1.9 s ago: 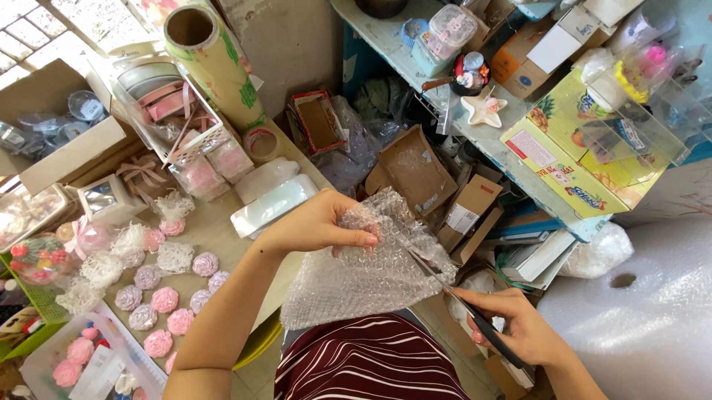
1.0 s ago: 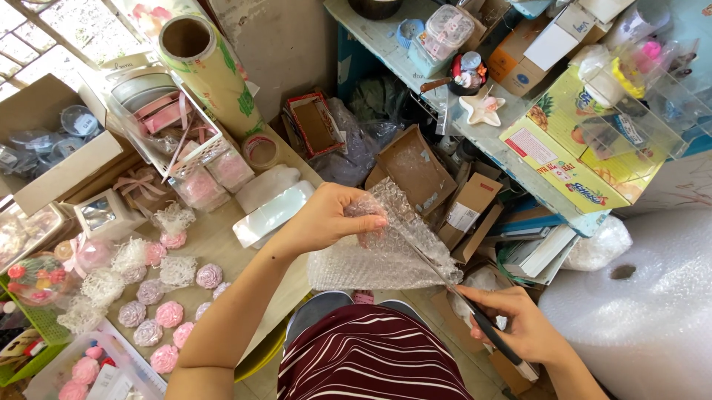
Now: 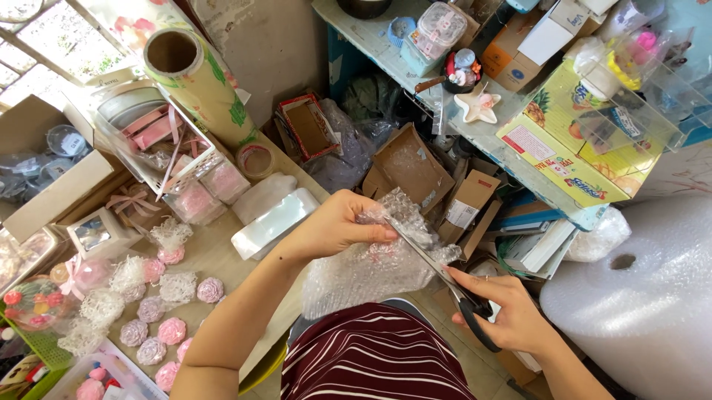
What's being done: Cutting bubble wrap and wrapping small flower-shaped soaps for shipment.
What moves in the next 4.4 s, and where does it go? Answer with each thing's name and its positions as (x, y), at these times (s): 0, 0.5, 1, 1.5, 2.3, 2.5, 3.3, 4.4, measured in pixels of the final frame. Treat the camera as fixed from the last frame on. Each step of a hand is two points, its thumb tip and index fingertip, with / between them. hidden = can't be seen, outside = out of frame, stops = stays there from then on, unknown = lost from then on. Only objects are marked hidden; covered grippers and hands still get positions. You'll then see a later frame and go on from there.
black-handled scissors: (447, 280) (434, 268) (433, 272) (434, 273) (423, 272) (421, 274) (432, 287) (413, 284)
large bubble wrap sheet: (367, 264) (356, 256) (346, 259) (342, 266) (343, 269) (340, 269) (328, 269) (319, 271)
left hand: (392, 237)/(396, 235) (378, 227)/(381, 221) (361, 205)/(375, 198) (362, 203)/(374, 189) (366, 219)/(379, 200) (365, 219)/(377, 201) (350, 214)/(364, 195) (345, 224)/(359, 205)
right hand: (456, 318)/(447, 267) (446, 301)/(433, 256) (438, 304)/(428, 260) (442, 310)/(430, 263) (436, 305)/(421, 265) (433, 303)/(418, 265) (445, 321)/(422, 277) (430, 316)/(415, 276)

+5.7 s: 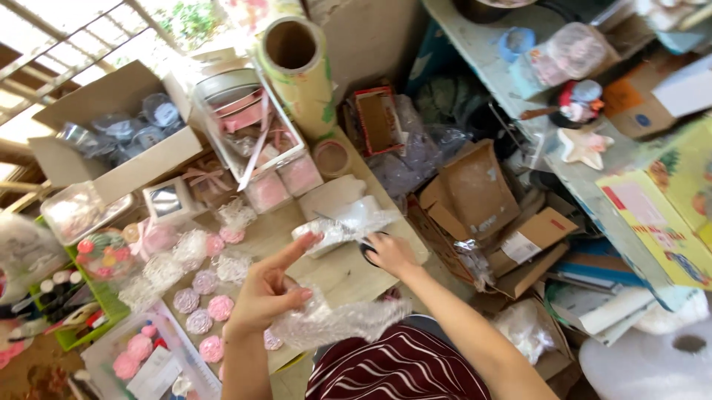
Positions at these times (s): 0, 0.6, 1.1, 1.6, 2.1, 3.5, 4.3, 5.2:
black-handled scissors: (358, 240) (346, 218) stops
large bubble wrap sheet: (337, 320) (396, 295) (432, 285) (457, 236) (426, 206) (327, 254) (302, 251) (298, 306)
small bubble wrap scrap: (362, 219) (388, 270) (470, 275) (480, 219) hidden hidden hidden hidden
left hand: (308, 296)/(311, 240) (390, 288)/(398, 245) (409, 285)/(410, 254) (417, 230)/(406, 210) (350, 167)/(323, 148) (316, 234)/(266, 166) (278, 230)/(274, 215) (372, 343)/(340, 295)
right hand: (367, 250)/(369, 236) (403, 265)/(397, 266) (492, 267)/(489, 265) (499, 203)/(468, 193) (457, 178)/(448, 167) (340, 186)/(346, 182) (369, 194)/(368, 186) (338, 236)/(312, 197)

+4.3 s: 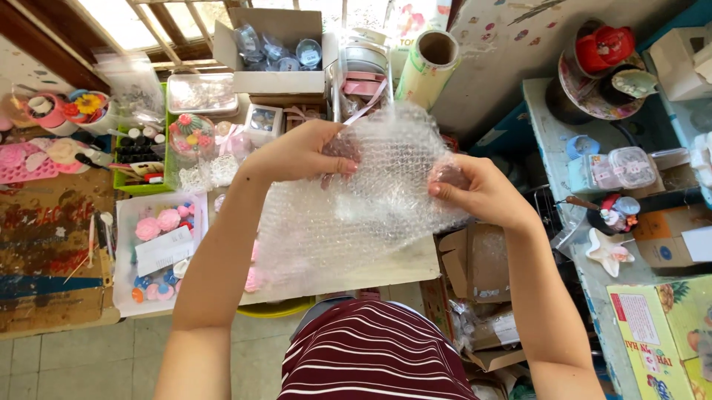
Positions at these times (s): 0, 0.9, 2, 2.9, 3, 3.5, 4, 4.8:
large bubble wrap sheet: (356, 200) (311, 252) (330, 228) (330, 264) (323, 259) (312, 281) (304, 284) (290, 250)
left hand: (354, 171)/(354, 161) (357, 309)/(350, 262) (310, 219)/(319, 226) (347, 310)/(354, 293) (329, 307)/(343, 296) (307, 232)/(301, 217) (301, 222)/(296, 199) (286, 223)/(312, 195)
right hand: (430, 190)/(432, 184) (375, 218)/(373, 178) (372, 233)/(373, 208) (381, 261)/(379, 235) (379, 259)/(372, 231) (376, 266)/(351, 226) (371, 262)/(361, 214) (379, 260)/(372, 246)

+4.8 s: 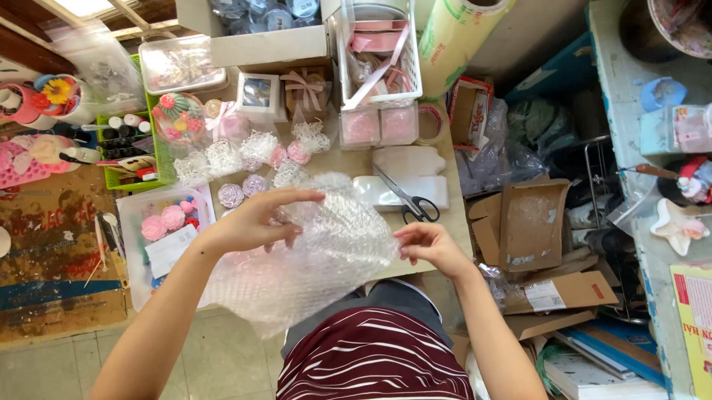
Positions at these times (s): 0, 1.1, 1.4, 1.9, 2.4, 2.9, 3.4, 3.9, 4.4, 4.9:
black-handled scissors: (405, 199) (399, 179) (221, 219) (29, 346) outside outside outside outside outside outside
large bubble wrap sheet: (303, 256) (277, 241) (110, 259) outside outside outside outside outside outside outside
left hand: (294, 233)/(321, 197) (171, 245)/(194, 193) outside/(11, 213) outside outside outside outside outside outside outside
right hand: (402, 253)/(393, 237) (378, 206)/(375, 199) (244, 257)/(253, 234) (78, 306)/(96, 294) outside/(111, 369) outside outside outside outside outside

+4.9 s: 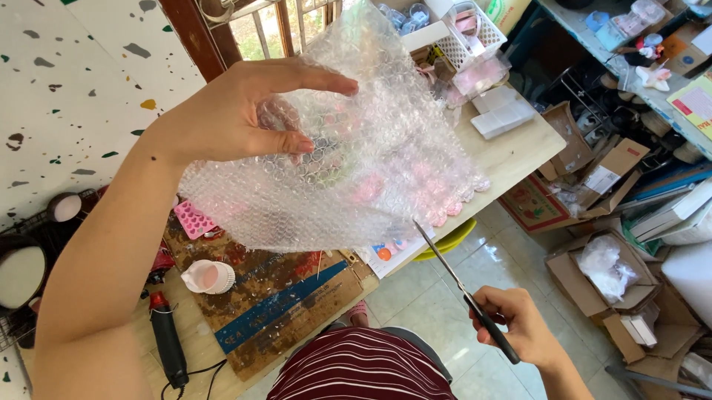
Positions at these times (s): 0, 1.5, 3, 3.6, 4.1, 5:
large bubble wrap sheet: (339, 161) (374, 182) (386, 217) (385, 215) (381, 215) (379, 235)
left hand: (315, 147)/(348, 92) (327, 187)/(368, 139) (363, 216)/(407, 170) (365, 218)/(412, 168) (366, 221)/(413, 170) (378, 237)/(427, 194)
right hand: (477, 338)/(478, 319) (469, 345)/(478, 323) (466, 340)/(478, 323) (468, 341)/(481, 328) (469, 342)/(481, 328) (460, 333)/(478, 318)

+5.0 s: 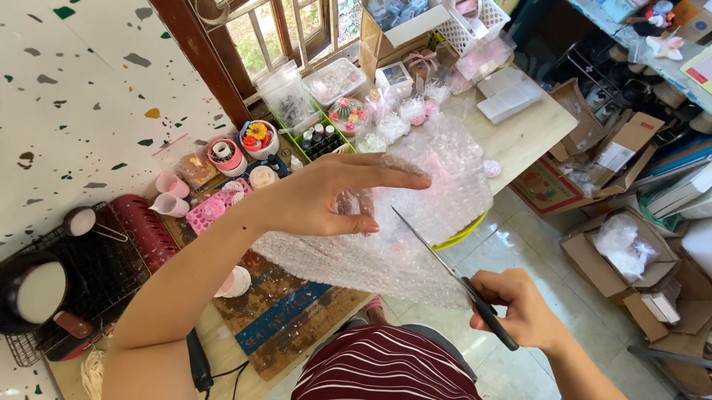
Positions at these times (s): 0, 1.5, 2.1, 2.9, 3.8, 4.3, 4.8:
black-handled scissors: (459, 279) (457, 279) (452, 276) (442, 277) (476, 217) (403, 163) (388, 246)
large bubble wrap sheet: (378, 228) (369, 246) (371, 249) (377, 249) (332, 287) (292, 242) (295, 196)
cut piece of bubble wrap: hidden hidden hidden hidden (396, 243) (428, 119) (444, 110)
left hand: (378, 230)/(425, 184) (376, 236)/(428, 185) (382, 243)/(437, 191) (380, 226)/(417, 191) (347, 268)/(382, 237) (291, 212)/(301, 167) (275, 172)/(271, 127)
right hand: (467, 322)/(485, 307) (466, 322)/(482, 309) (456, 319)/(474, 304) (447, 317)/(466, 304) (423, 272)/(432, 235) (392, 184)/(408, 178) (399, 259)/(404, 245)

